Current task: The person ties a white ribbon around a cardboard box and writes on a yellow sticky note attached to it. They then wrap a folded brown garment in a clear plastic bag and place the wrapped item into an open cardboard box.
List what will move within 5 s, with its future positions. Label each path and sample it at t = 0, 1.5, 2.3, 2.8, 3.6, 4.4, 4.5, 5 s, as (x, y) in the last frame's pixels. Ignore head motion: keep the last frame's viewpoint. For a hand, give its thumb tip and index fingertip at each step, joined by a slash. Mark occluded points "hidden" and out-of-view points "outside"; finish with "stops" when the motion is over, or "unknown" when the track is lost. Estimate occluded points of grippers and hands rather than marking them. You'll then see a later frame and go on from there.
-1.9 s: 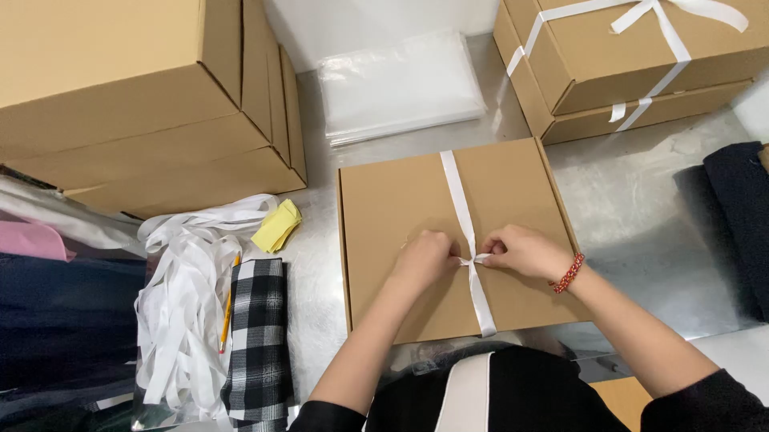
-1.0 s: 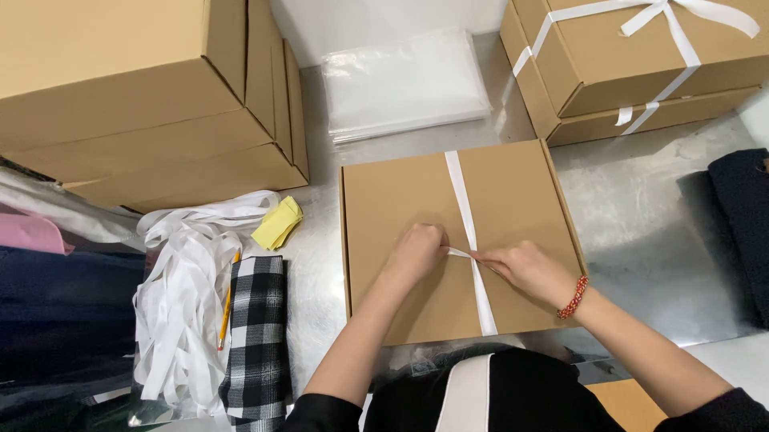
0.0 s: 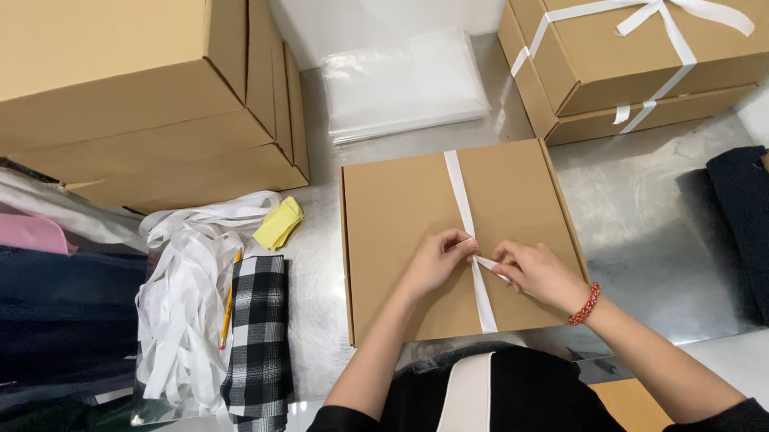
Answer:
left hand: (476, 242)/(477, 245) (475, 266)/(478, 250) (481, 257)/(484, 254) (475, 254)/(479, 247) (475, 252)/(481, 250) (479, 259)/(484, 257) (476, 259)/(482, 260) (476, 268)/(482, 263)
right hand: (499, 270)/(495, 265) (481, 261)/(470, 255) (480, 259)/(476, 235) (481, 261)/(493, 245) (484, 262)/(481, 244) (484, 259)/(482, 247) stops

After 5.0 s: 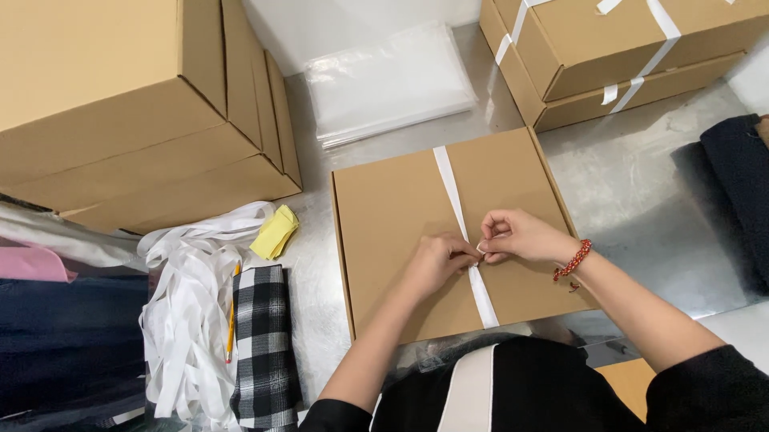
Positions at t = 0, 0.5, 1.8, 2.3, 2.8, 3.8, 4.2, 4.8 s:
left hand: (474, 261)/(480, 255) (470, 252)/(476, 247) (469, 253)/(464, 252) (467, 263)/(471, 254) (468, 260)/(467, 255) (469, 263)/(467, 258) (466, 265)/(462, 259) (436, 256)/(431, 253)
right hand: (481, 248)/(484, 240) (481, 249)/(483, 240) (479, 253)/(475, 247) (482, 252)/(477, 247) (482, 252)/(477, 249) (484, 251)/(479, 249) (488, 252)/(483, 249) (496, 244)/(496, 243)

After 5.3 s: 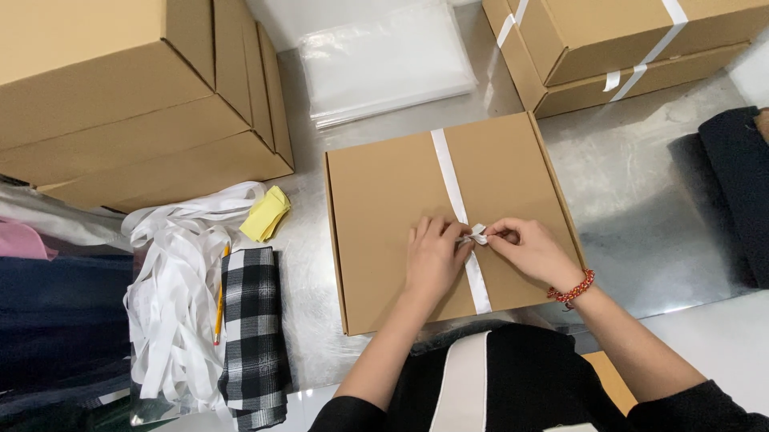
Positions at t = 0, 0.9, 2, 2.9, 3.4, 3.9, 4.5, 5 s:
pile of yellow sticky notes: (264, 214) (264, 214) (264, 214) (264, 214) (264, 214) (264, 214) (262, 217) (244, 220)
left hand: (470, 247)/(466, 234) (472, 236)/(470, 233) (444, 235)/(446, 228) (438, 227)/(431, 229) (384, 222)/(381, 222) (279, 233)/(270, 227) (275, 235)/(250, 225) (270, 233)/(258, 228)
right hand: (491, 243)/(486, 239) (483, 242)/(479, 228) (497, 221)/(491, 217) (482, 223)/(483, 218) (497, 207)/(496, 203) (369, 248)/(360, 238) (334, 270)/(326, 243) (335, 271)/(329, 243)

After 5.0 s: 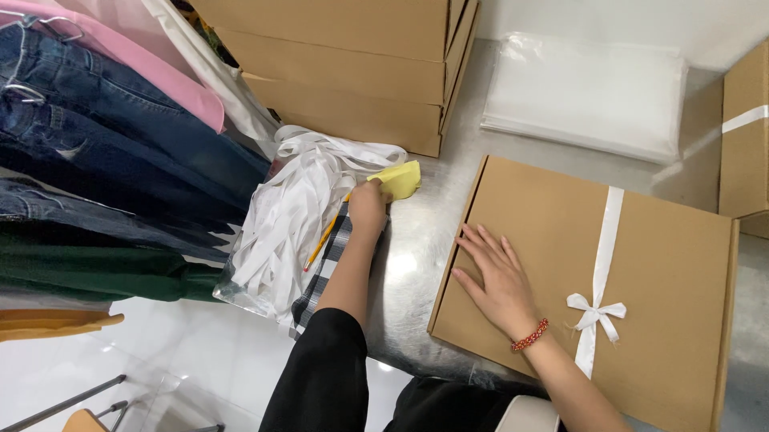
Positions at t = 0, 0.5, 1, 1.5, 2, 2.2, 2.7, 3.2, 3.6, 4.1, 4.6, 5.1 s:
yellow sticky note: hidden (398, 180) (415, 185) (423, 188) (395, 173) (427, 188) (470, 228) (510, 254) (547, 280) (645, 277) (665, 288) (656, 276)
yellow pencil: (326, 233) (326, 233) (326, 233) (326, 233) (326, 233) (326, 233) (335, 224) (326, 210) (601, 238) (759, 316) outside (766, 310)
left hand: (388, 198)/(380, 188) (391, 186)/(387, 178) (408, 192)/(408, 196) (417, 196)/(413, 198) (386, 173)/(378, 170) (423, 199)/(414, 195) (328, 238)/(328, 235) (322, 234)/(313, 232) (554, 265)/(547, 262) (609, 269)/(630, 259) (631, 283)/(649, 254) (629, 286)/(627, 227)
right hand: (451, 270)/(455, 241) (452, 271)/(455, 241) (434, 221)/(447, 195) (424, 209)/(428, 201) (439, 214)/(440, 205) (432, 204)/(430, 206) (471, 222)/(475, 215) (515, 253)/(521, 230) (549, 275)/(567, 244) outside (768, 312)/(741, 294) (704, 267)/(696, 255)

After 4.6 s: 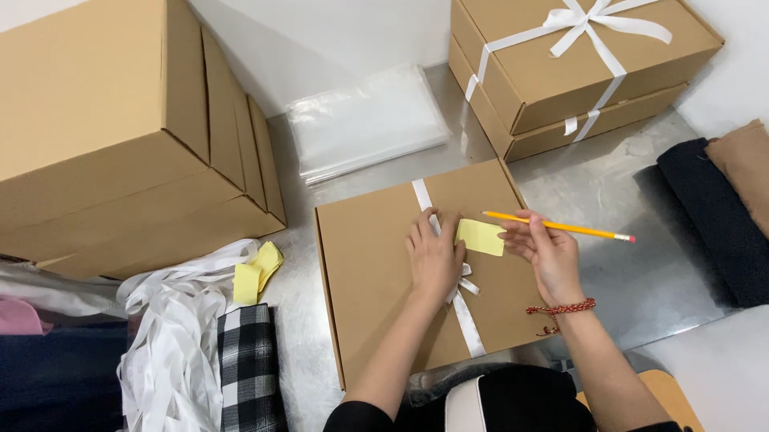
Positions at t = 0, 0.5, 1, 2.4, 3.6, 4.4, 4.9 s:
yellow sticky note: (481, 236) (469, 232) (461, 232) (459, 235) (461, 234) (460, 225) (460, 226)
yellow pencil: (559, 226) (531, 216) (510, 219) (512, 219) (522, 217) (513, 213) (515, 212)
left hand: (460, 246)/(457, 219) (460, 250)/(430, 209) (461, 245)/(446, 227) (451, 252)/(456, 240) (450, 254)/(455, 241) (448, 253)/(451, 234) (447, 253)/(450, 235)
right hand: (533, 217)/(517, 213) (489, 208)/(481, 202) (463, 221)/(463, 212) (464, 228)/(462, 222) (473, 227)/(472, 222) (465, 221)/(463, 216) (468, 220)/(465, 215)

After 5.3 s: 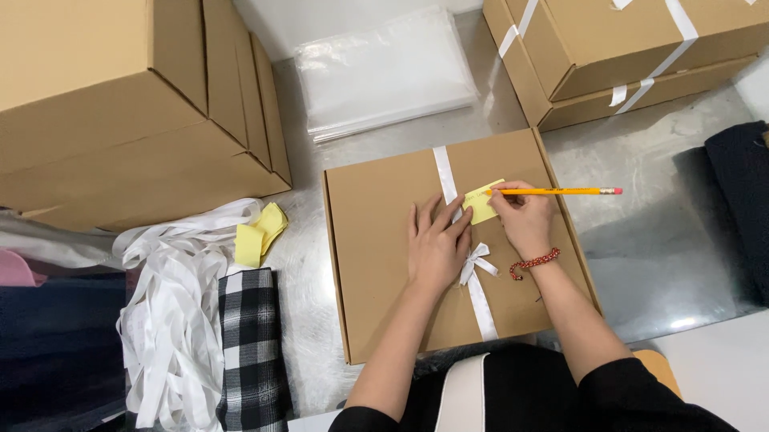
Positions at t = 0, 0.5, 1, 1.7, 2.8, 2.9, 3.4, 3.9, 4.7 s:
yellow pencil: (553, 191) (557, 191) (560, 189) (549, 197) (548, 192) (547, 191) (646, 197) (668, 207) (659, 192)
right hand: (495, 195)/(493, 190) (498, 194)/(496, 189) (502, 193)/(501, 188) (484, 197)/(484, 192) (488, 203)/(484, 197) (490, 202)/(485, 198) (608, 168)/(606, 167) (639, 175)/(639, 170) (598, 170)/(595, 162)

